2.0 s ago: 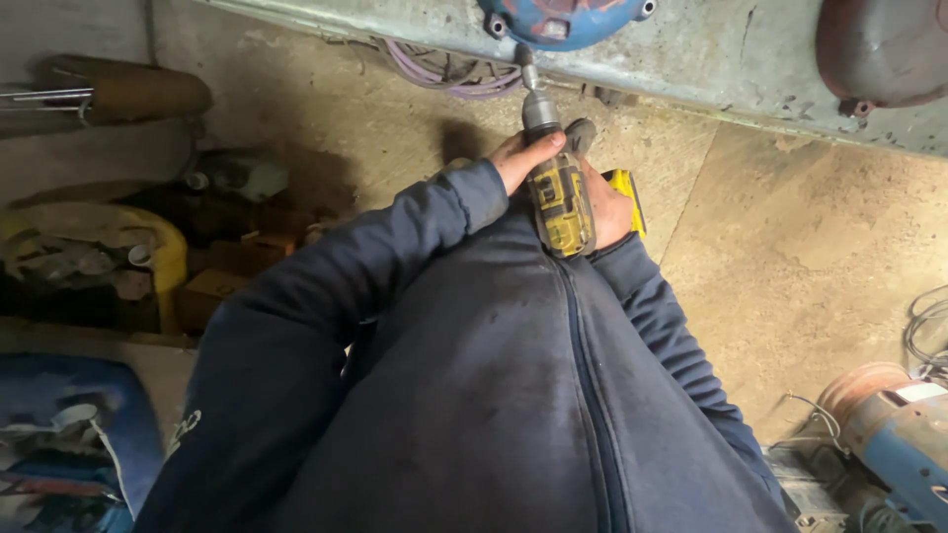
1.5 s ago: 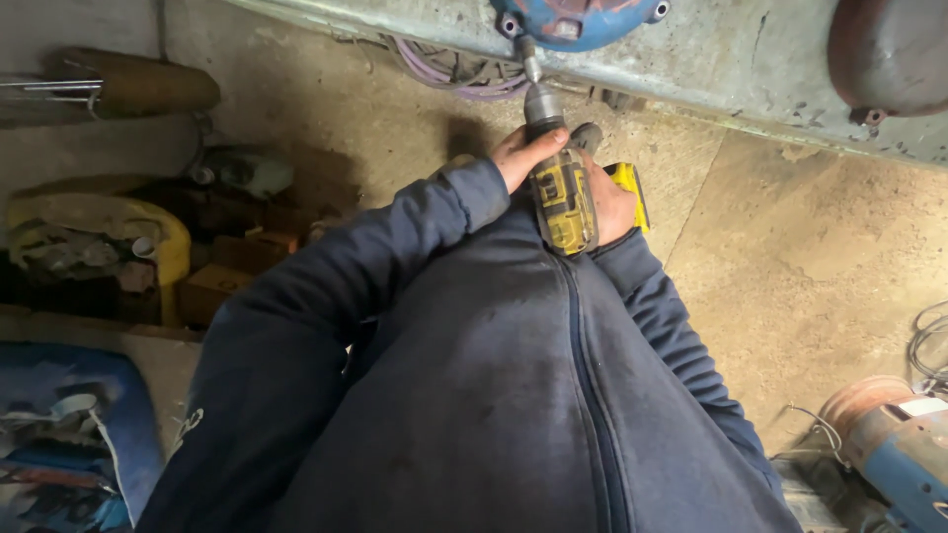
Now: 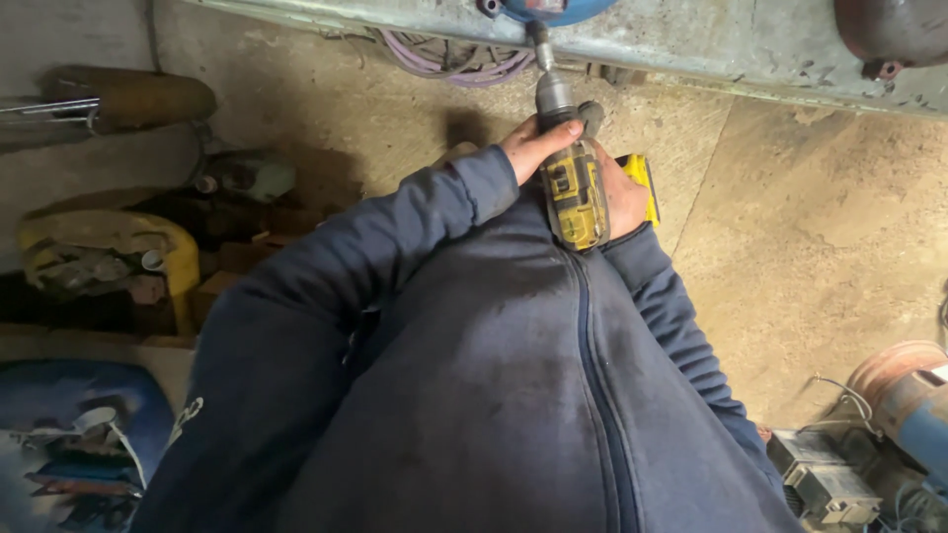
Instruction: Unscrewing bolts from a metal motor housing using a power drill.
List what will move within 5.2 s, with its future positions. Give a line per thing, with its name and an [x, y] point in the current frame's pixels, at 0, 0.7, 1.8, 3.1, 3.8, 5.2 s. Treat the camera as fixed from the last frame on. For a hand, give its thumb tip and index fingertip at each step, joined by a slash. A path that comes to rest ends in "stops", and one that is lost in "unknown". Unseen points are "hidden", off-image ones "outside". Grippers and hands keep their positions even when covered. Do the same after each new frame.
left hand: [574, 124]/[582, 120] [576, 129]/[571, 112] [583, 125]/[588, 123] [577, 114]/[581, 114] [577, 115]/[578, 107] [572, 109]/[571, 99]
right hand: [562, 188]/[579, 145] [563, 189]/[577, 145] [564, 192]/[588, 140] [539, 213]/[571, 147] [582, 171]/[562, 140] [557, 186]/[559, 139]

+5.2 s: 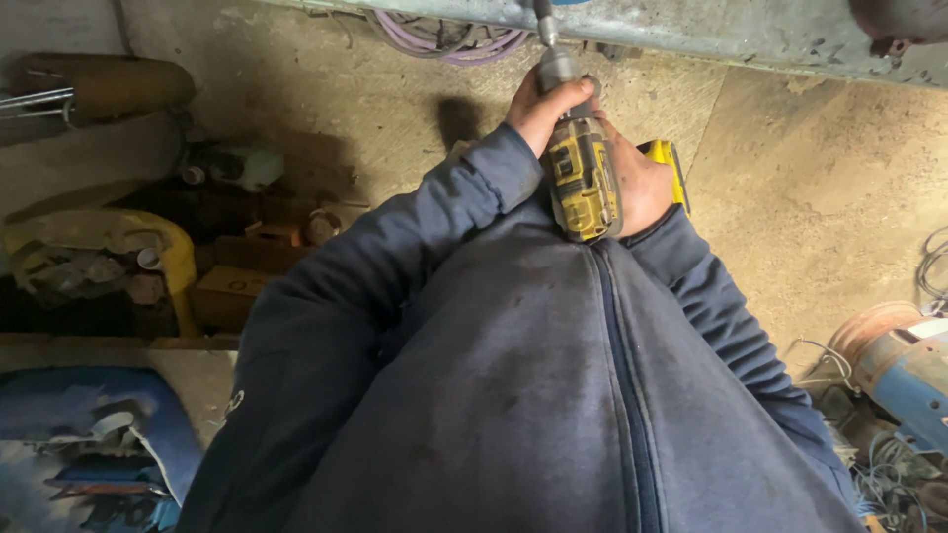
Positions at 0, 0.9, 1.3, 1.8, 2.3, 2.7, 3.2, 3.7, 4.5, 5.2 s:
left hand: [581, 85]/[576, 75] [580, 86]/[577, 75] [581, 84]/[580, 73] [583, 85]/[583, 77] [586, 90]/[587, 82] [584, 92]/[583, 84] [587, 94]/[587, 83] [592, 91]/[594, 86] [589, 94]/[588, 84] [586, 96]/[586, 86]
right hand: [574, 166]/[578, 116] [568, 180]/[581, 120] [566, 186]/[585, 116] [566, 182]/[585, 117] [575, 178]/[576, 125] [569, 184]/[592, 120] [571, 182]/[592, 117] [567, 186]/[599, 105] [566, 190]/[590, 118] [575, 183]/[589, 131]

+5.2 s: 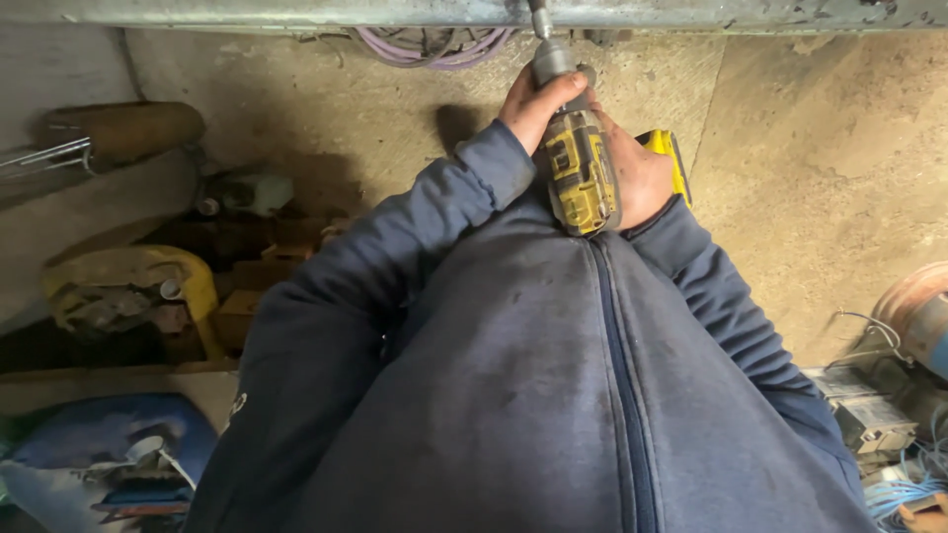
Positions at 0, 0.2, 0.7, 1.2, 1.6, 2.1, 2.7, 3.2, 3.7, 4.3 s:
yellow and black cordless drill: [575, 150] [573, 150] [571, 147] [573, 151] [569, 146] [576, 139] [563, 132] [561, 129] [557, 129] [541, 126]
left hand: [574, 80]/[574, 69] [574, 79]/[574, 70] [572, 76]/[573, 65] [574, 76]/[574, 66] [566, 73]/[567, 65] [571, 65]/[571, 54] [554, 62]/[551, 53] [553, 56]/[549, 43] [546, 59]/[540, 43] [526, 55]/[530, 48]
right hand: [569, 170]/[577, 117] [569, 168]/[579, 110] [561, 166]/[576, 105] [583, 140]/[553, 118] [561, 167]/[560, 109] [588, 135]/[559, 89] [557, 146]/[549, 91] [581, 106]/[544, 87] [555, 134]/[533, 90] [531, 171]/[530, 84]

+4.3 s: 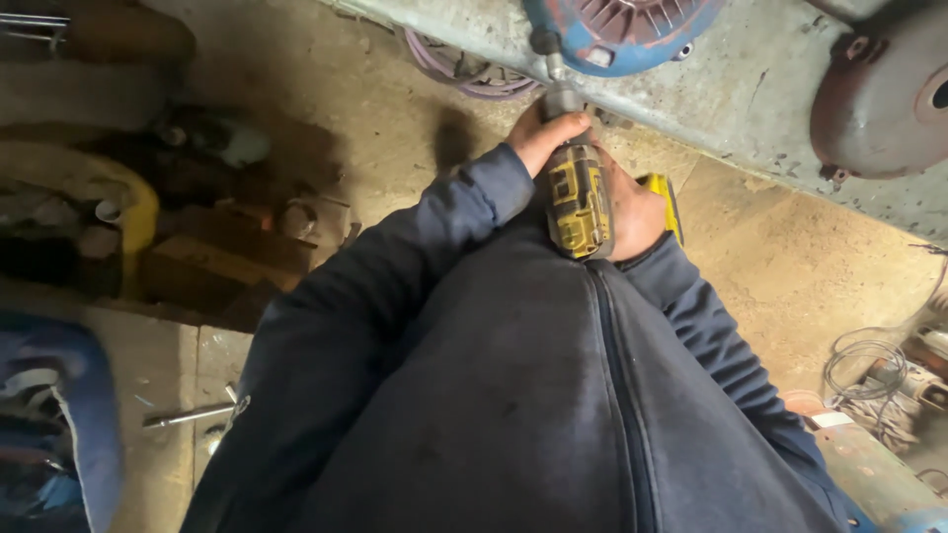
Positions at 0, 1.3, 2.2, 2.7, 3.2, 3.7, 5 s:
yellow and black cordless drill: [575, 181] [611, 166] [682, 273] [665, 255] [678, 245] [669, 247] [674, 259]
left hand: [579, 117]/[581, 113] [610, 115]/[626, 161] [728, 239]/[710, 263] [715, 243]/[698, 249] [733, 242]/[708, 244] [723, 241]/[698, 245] [724, 243]/[698, 245]
right hand: [557, 216]/[584, 143] [616, 183]/[664, 130] [704, 271]/[691, 254] [658, 248]/[680, 238] [662, 239]/[690, 227] [649, 240]/[675, 228] [667, 260]/[691, 243]

